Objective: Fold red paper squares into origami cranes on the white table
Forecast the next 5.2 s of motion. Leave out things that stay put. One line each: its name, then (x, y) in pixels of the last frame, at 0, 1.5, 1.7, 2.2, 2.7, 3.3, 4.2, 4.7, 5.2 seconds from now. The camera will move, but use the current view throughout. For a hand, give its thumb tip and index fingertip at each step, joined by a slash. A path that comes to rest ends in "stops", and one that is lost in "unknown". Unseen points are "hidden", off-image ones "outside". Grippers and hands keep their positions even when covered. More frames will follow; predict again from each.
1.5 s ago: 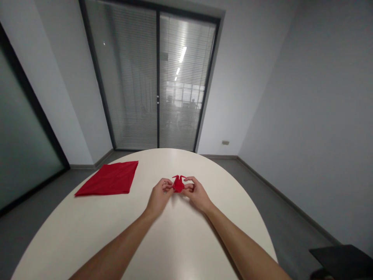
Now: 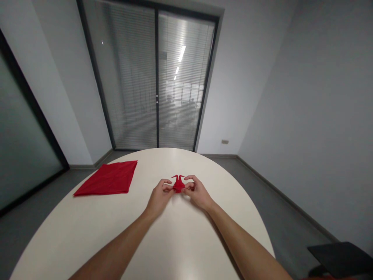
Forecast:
red origami crane: (178, 185) (197, 164) stops
red paper square: hidden hidden hidden hidden hidden (107, 179) (105, 177) (147, 179) (162, 191)
left hand: (175, 190)/(171, 184) (172, 193)/(173, 186) (172, 193)/(173, 185) (172, 192)/(173, 185) (171, 192)/(173, 185) (145, 181)/(144, 173) (126, 174)/(125, 175) (161, 182)/(163, 184) (168, 189)/(165, 182)
right hand: (182, 191)/(185, 181) (200, 169)/(200, 170) (199, 168)/(199, 170) (200, 166)/(199, 168) (199, 168)/(199, 170) (192, 183)/(195, 182) (192, 184)/(194, 180) (191, 185)/(193, 181) (189, 181)/(188, 174)

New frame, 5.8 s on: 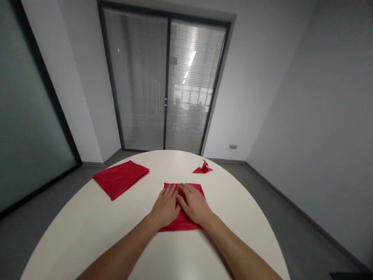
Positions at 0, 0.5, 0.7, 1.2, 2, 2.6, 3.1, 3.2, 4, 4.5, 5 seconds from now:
red paper square: (182, 207) (184, 207) (181, 207) (181, 206) (180, 204) (177, 202) (180, 199) stops
left hand: (178, 202)/(178, 189) (180, 201)/(177, 188) (179, 201)/(177, 188) (174, 191)/(174, 181) (176, 196)/(175, 185) (173, 193)/(171, 183) (176, 194)/(177, 183) (177, 198)/(178, 188) (177, 201)/(177, 188) (177, 202)/(176, 188) (174, 199)/(175, 187)
right hand: (180, 196)/(178, 187) (184, 193)/(189, 183) (180, 195)/(182, 185) (177, 203)/(179, 188) (184, 193)/(186, 183) (175, 208)/(179, 188) (177, 202)/(181, 187) (179, 199)/(181, 187) (179, 198)/(179, 186) (184, 194)/(189, 182) (178, 203)/(181, 188)

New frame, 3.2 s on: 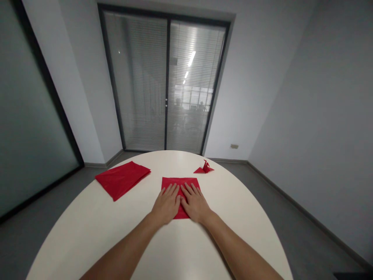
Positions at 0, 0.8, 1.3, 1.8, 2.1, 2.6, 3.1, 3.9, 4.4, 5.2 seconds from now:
red paper square: (181, 198) (182, 197) (181, 197) (182, 197) (181, 197) (180, 196) (182, 193) (182, 191) (183, 189) (182, 186)
left hand: (178, 197)/(179, 187) (178, 199)/(178, 187) (178, 200)/(177, 187) (175, 197)/(176, 186) (171, 194)/(172, 184) (172, 194)/(172, 184) (180, 205)/(182, 193) (181, 206)/(182, 197) (174, 202)/(178, 197) (171, 186)/(171, 186)
right hand: (180, 198)/(181, 186) (180, 196)/(180, 185) (185, 193)/(190, 181) (179, 202)/(181, 187) (177, 208)/(181, 188) (184, 205)/(185, 186) (184, 218)/(183, 190) (196, 214)/(190, 192) (199, 194)/(199, 199) (200, 185)/(202, 194)

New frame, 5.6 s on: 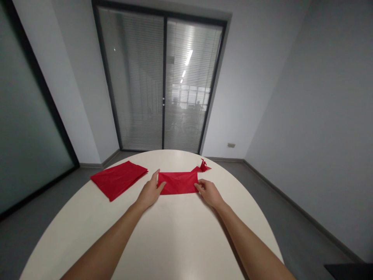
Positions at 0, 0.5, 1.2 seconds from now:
red paper square: (178, 183) (178, 187) (181, 193)
left hand: (164, 182)/(160, 170) (166, 189)/(166, 175) (177, 199)/(178, 187)
right hand: (195, 183)/(196, 188) (195, 185)/(192, 181) (177, 196)/(178, 185)

